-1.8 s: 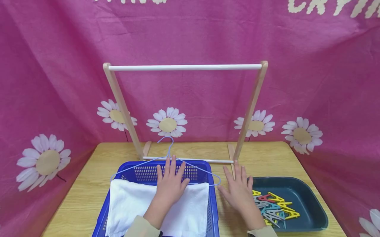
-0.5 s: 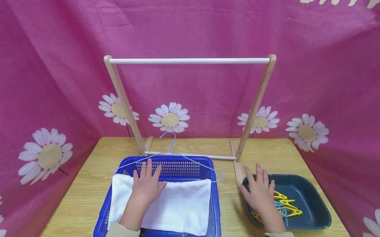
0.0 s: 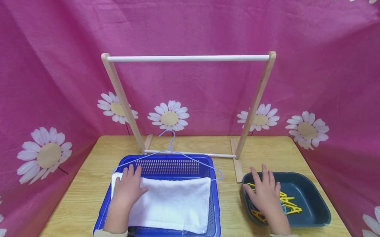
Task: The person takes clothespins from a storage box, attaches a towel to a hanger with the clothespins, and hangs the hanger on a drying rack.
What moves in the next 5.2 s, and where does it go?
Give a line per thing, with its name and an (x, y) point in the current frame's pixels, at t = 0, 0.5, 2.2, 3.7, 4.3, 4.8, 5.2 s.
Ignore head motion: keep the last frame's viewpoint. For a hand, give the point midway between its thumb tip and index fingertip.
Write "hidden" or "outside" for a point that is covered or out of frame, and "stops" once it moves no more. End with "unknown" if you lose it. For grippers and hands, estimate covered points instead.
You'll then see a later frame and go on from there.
yellow clothespin: (258, 215) (258, 215) (258, 215) (257, 212) (258, 208) (259, 204) (261, 202)
left hand: (148, 175) (128, 183) (111, 212) stops

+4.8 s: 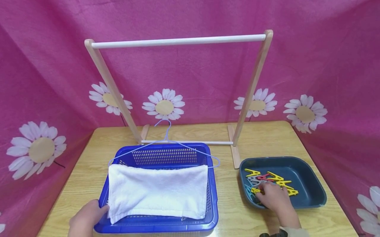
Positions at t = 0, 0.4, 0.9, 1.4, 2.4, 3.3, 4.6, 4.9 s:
yellow clothespin: (256, 190) (258, 188) (261, 187) (261, 187) (257, 193) (259, 190) (261, 177) (261, 176)
right hand: (258, 189) (258, 186) (260, 183) (260, 184) (258, 191) (258, 188) (259, 175) (259, 174)

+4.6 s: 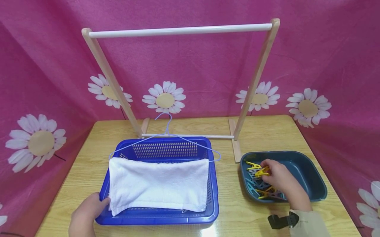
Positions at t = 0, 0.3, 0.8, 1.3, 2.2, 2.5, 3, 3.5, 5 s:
yellow clothespin: (262, 172) (263, 171) (259, 168) (258, 165) (257, 162) (257, 162) (256, 162) (256, 161) (250, 154)
right hand: (260, 170) (260, 168) (257, 165) (256, 162) (256, 161) (255, 161) (254, 160) (255, 159) (247, 153)

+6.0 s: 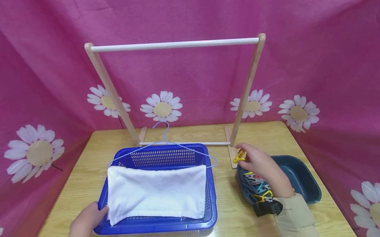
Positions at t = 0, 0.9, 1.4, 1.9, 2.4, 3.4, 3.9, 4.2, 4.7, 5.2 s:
yellow clothespin: (240, 157) (234, 157) (232, 155) (228, 154) (224, 154) (217, 157) (215, 159) (212, 160) (209, 161) (209, 161)
right hand: (237, 155) (231, 155) (228, 154) (225, 153) (221, 152) (215, 155) (212, 156) (210, 156) (208, 157) (207, 158)

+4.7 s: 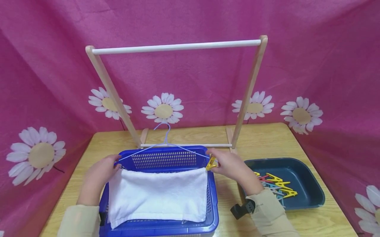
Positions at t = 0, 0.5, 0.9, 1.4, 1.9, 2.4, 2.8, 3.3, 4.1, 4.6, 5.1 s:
light blue wire hanger: (166, 144) (166, 144) (166, 144) (164, 140) (163, 139) (161, 134) (158, 130) (158, 128) (159, 126) (162, 125) (166, 128)
white towel: (158, 196) (158, 196) (158, 196) (157, 196) (156, 187) (155, 173) (153, 167) (152, 172) (155, 167) (158, 161) (159, 159)
yellow clothespin: (211, 163) (210, 164) (210, 165) (210, 165) (210, 165) (214, 162) (218, 155) (217, 157) (218, 154) (220, 147) (222, 146)
left hand: (125, 160) (136, 156) (136, 158) (132, 156) (128, 149) (120, 144) (114, 139) (111, 136) (112, 135) stops
right hand: (209, 160) (208, 161) (208, 161) (208, 162) (208, 161) (212, 159) (217, 153) (219, 154) (222, 152) (225, 147) (225, 146)

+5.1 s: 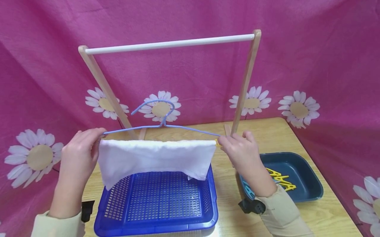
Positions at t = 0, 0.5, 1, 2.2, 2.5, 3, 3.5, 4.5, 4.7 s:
light blue wire hanger: (163, 126) (158, 121) (157, 119) (163, 124) (162, 120) (162, 116) (160, 116) (170, 122) (168, 122)
white towel: (156, 157) (156, 158) (159, 157) (162, 158) (162, 160) (163, 164) (163, 163) (165, 172) (163, 173)
yellow clothespin: (219, 143) (221, 142) (225, 138) (226, 140) (229, 139) (229, 141) (232, 139) (235, 151) (232, 150)
right hand: (222, 143) (221, 141) (224, 138) (226, 140) (228, 137) (230, 138) (233, 136) (235, 146) (233, 146)

